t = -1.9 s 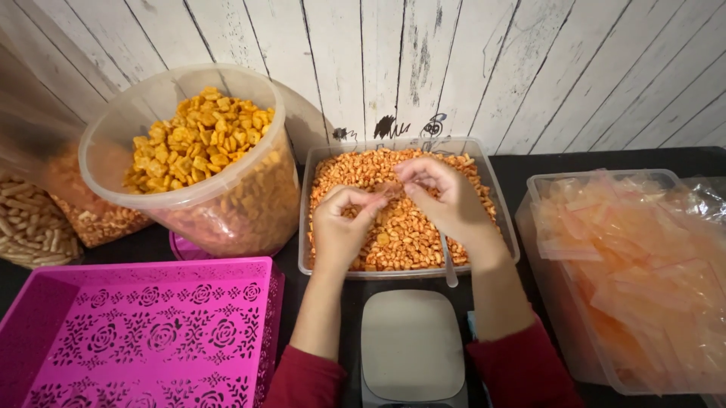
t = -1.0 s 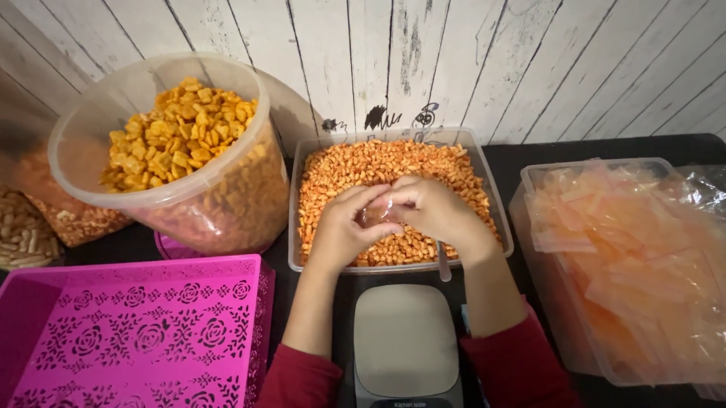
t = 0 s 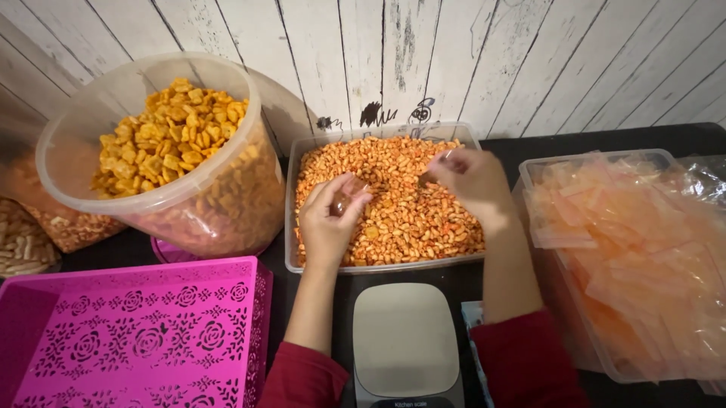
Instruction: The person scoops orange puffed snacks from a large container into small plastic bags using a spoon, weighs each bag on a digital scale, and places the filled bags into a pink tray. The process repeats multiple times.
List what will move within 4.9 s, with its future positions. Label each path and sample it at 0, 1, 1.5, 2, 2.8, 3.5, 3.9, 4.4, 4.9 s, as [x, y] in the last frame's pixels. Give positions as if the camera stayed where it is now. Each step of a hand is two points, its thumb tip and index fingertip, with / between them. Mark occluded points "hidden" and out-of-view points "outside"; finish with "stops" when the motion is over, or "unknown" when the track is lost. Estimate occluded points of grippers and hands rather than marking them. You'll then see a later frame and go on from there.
metal spoon: [439, 165] [404, 177] [421, 166] [409, 161] [406, 176] [432, 158] [393, 183] [415, 165] [405, 176]
left hand: [373, 198]/[350, 176] [370, 196]/[345, 173] [369, 197]/[343, 173] [379, 202]/[345, 171] [371, 197]/[336, 170] [382, 204]/[346, 169] [381, 206]/[347, 171] [360, 190]/[326, 167] [359, 189]/[325, 165]
right hand: [423, 175]/[428, 174] [414, 166]/[407, 170] [439, 157]/[427, 163] [430, 148]/[419, 150] [416, 168]/[407, 171] [449, 147]/[437, 150] [398, 182]/[388, 180] [426, 156]/[423, 162] [417, 166]/[414, 168]

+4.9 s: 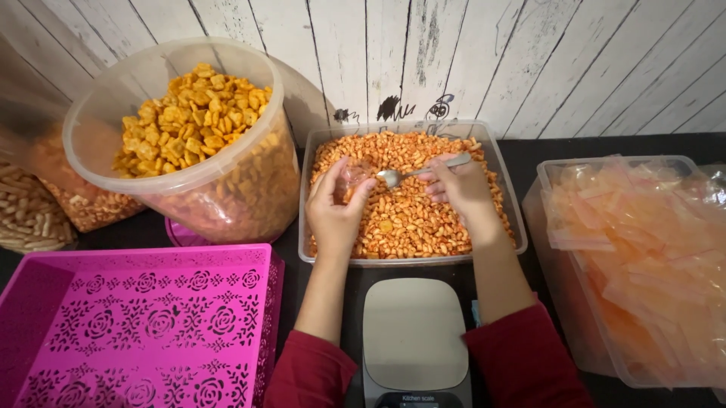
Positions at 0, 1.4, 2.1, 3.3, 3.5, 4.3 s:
metal spoon: [424, 170] [458, 160] [454, 160] [455, 231] [456, 239] [454, 238]
small clear plastic bag: [354, 181] [357, 184] [357, 183] [387, 209] [389, 241] [422, 351]
left hand: [378, 181]/[345, 156] [382, 186]/[347, 157] [384, 187]/[349, 158] [387, 202]/[395, 184] [398, 222]/[402, 210] [401, 319]/[398, 313]
right hand: [436, 162]/[431, 163] [464, 151]/[458, 167] [471, 152]/[461, 155] [446, 253]/[448, 234] [444, 273]/[451, 241] [439, 318]/[438, 313]

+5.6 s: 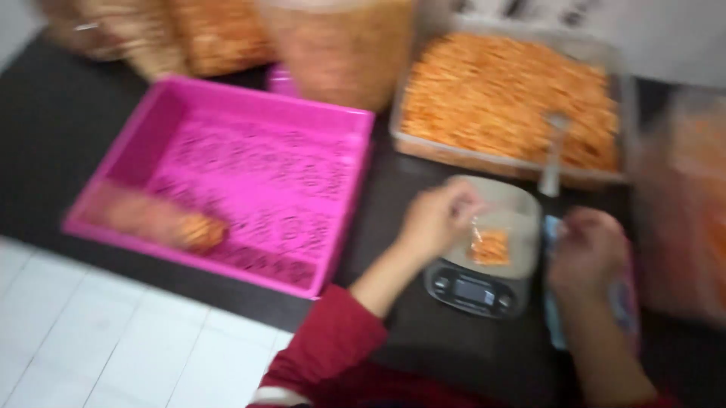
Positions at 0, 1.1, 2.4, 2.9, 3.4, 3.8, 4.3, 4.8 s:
small clear plastic bag: [489, 238] [186, 234] hidden hidden hidden hidden hidden hidden
left hand: [483, 207]/[474, 205] [169, 236]/[171, 251] [450, 117]/[452, 112] [447, 122]/[448, 117] stops
right hand: [583, 226]/[581, 220] [585, 211]/[580, 212] [561, 225]/[551, 214] outside outside outside outside outside

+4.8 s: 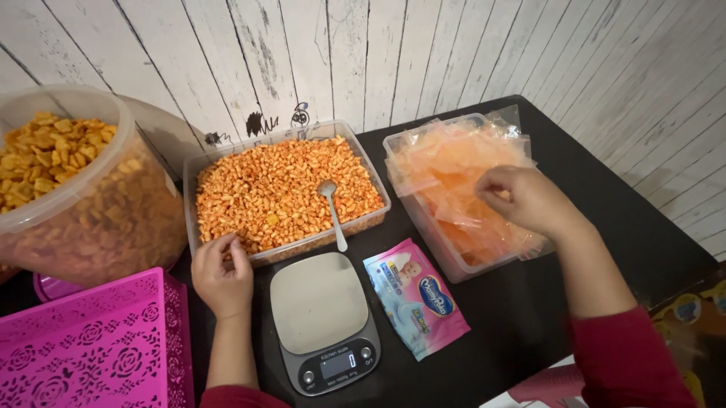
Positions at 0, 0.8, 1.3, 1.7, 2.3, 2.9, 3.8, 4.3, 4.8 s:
metal spoon: [334, 214] [334, 214] [334, 214] [334, 214] [334, 214] [334, 214] [315, 142] [308, 148] [298, 158]
small clear plastic bag: [471, 198] [407, 216] [275, 207] [250, 179] [255, 189] [237, 191] [227, 190] stops
left hand: [233, 239]/[233, 237] [236, 234]/[237, 230] [267, 199]/[269, 193] [255, 188]/[246, 192] [244, 196]/[239, 196] [262, 188]/[232, 162] [250, 187]/[218, 165] stops
right hand: [482, 199]/[478, 194] [441, 190]/[438, 179] [266, 187]/[262, 182] [268, 165]/[253, 165] [271, 177]/[253, 178] [295, 182]/[292, 183] [301, 133]/[310, 146] [311, 129]/[315, 141] [313, 139]/[308, 147]

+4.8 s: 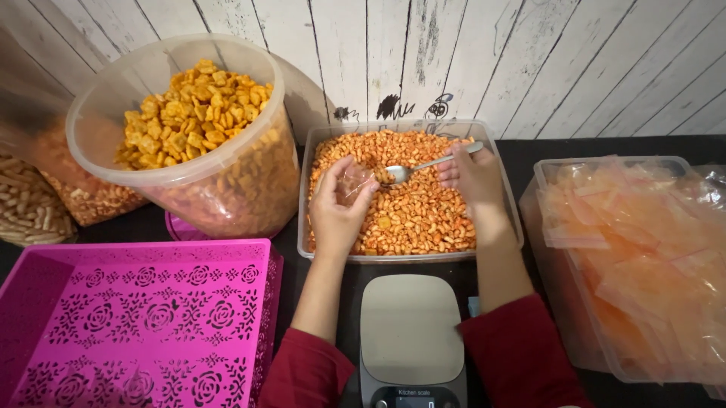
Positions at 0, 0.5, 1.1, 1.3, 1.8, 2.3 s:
metal spoon: [433, 162] [427, 151] [438, 155] [430, 163] [435, 154] [439, 141]
right hand: [460, 146]/[449, 153] [456, 129]/[445, 138] [455, 144]/[450, 149] [452, 147]/[443, 151] [462, 143]/[451, 147] [469, 128]/[457, 134]

